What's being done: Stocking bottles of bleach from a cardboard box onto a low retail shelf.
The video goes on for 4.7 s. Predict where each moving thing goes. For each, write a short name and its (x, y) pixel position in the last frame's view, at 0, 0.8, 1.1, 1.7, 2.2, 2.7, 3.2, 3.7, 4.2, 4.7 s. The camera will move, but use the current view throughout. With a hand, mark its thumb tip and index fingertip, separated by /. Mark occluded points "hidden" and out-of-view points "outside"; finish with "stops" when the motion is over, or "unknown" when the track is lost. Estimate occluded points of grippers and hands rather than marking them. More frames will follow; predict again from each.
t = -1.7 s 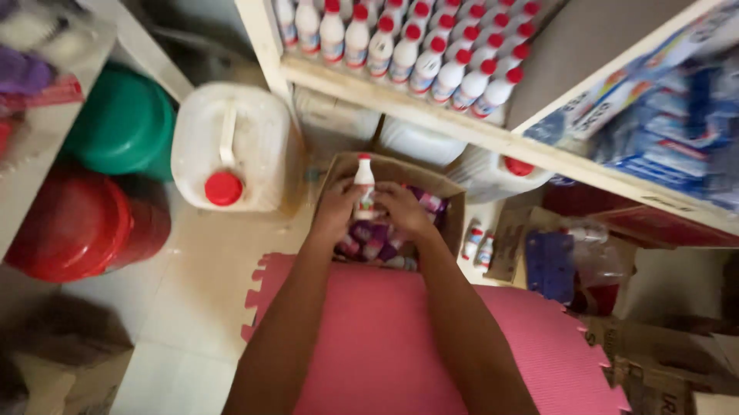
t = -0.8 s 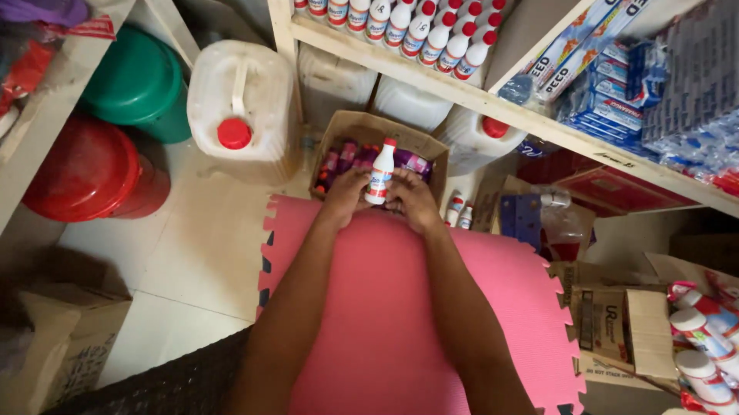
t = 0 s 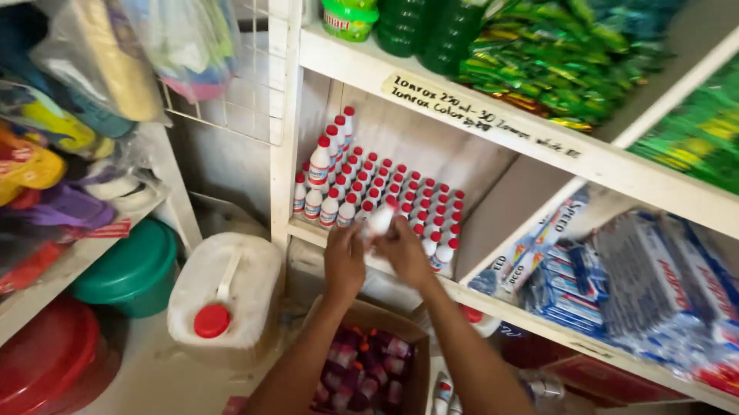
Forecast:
small white bleach bottle with red cap: (379, 220) (374, 129) (369, 129) (368, 129) (365, 133) (365, 133) hidden hidden hidden hidden
left hand: (359, 236)/(358, 224) (381, 171)/(367, 141) (380, 170)/(364, 143) (381, 170)/(364, 144) (389, 174)/(379, 152) (372, 331)/(375, 331) (369, 393)/(368, 393) (372, 398)/(373, 392) (478, 367)/(471, 366) (464, 383)/(456, 386)
right hand: (375, 241)/(380, 231) (373, 143)/(378, 128) (368, 143)/(374, 126) (369, 145)/(376, 129) (382, 150)/(389, 139) (391, 333)/(390, 326) (375, 398)/(377, 396) (385, 395)/(384, 389) (471, 385)/(476, 382) (448, 410)/(452, 411)

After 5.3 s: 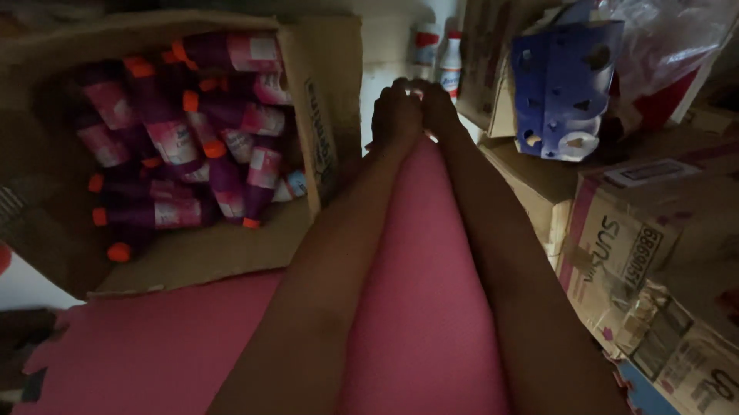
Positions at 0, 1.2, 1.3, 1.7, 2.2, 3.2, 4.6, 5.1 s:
small white bleach bottle with red cap: (450, 66) (403, 67) (400, 67) hidden hidden (25, 341) outside outside
left hand: (415, 95)/(410, 86) (402, 83)/(385, 45) (404, 74)/(393, 45) (425, 87)/(419, 54) (334, 145)/(340, 145) outside/(53, 303) outside outside
right hand: (409, 100)/(405, 85) (394, 82)/(392, 50) (391, 88)/(388, 58) (408, 97)/(394, 66) (387, 95)/(384, 84) (46, 398)/(25, 347) outside outside

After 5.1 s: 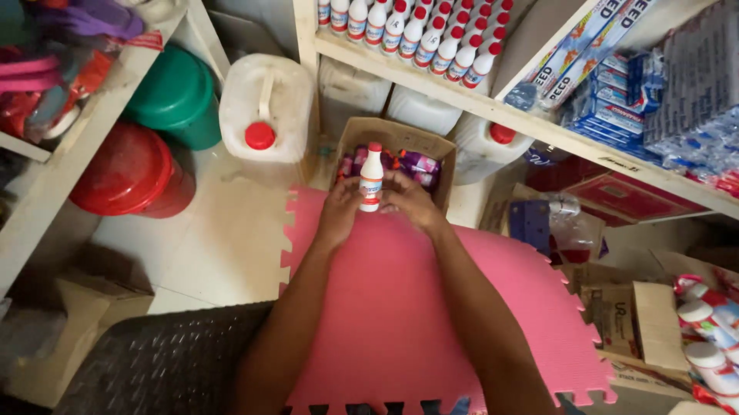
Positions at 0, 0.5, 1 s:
small white bleach bottle with red cap: (371, 179) (383, 163) (403, 38)
left hand: (363, 190)/(364, 182) (371, 176)/(378, 166) (385, 65)/(380, 56)
right hand: (380, 195)/(376, 179) (393, 178)/(390, 162) (403, 70)/(412, 57)

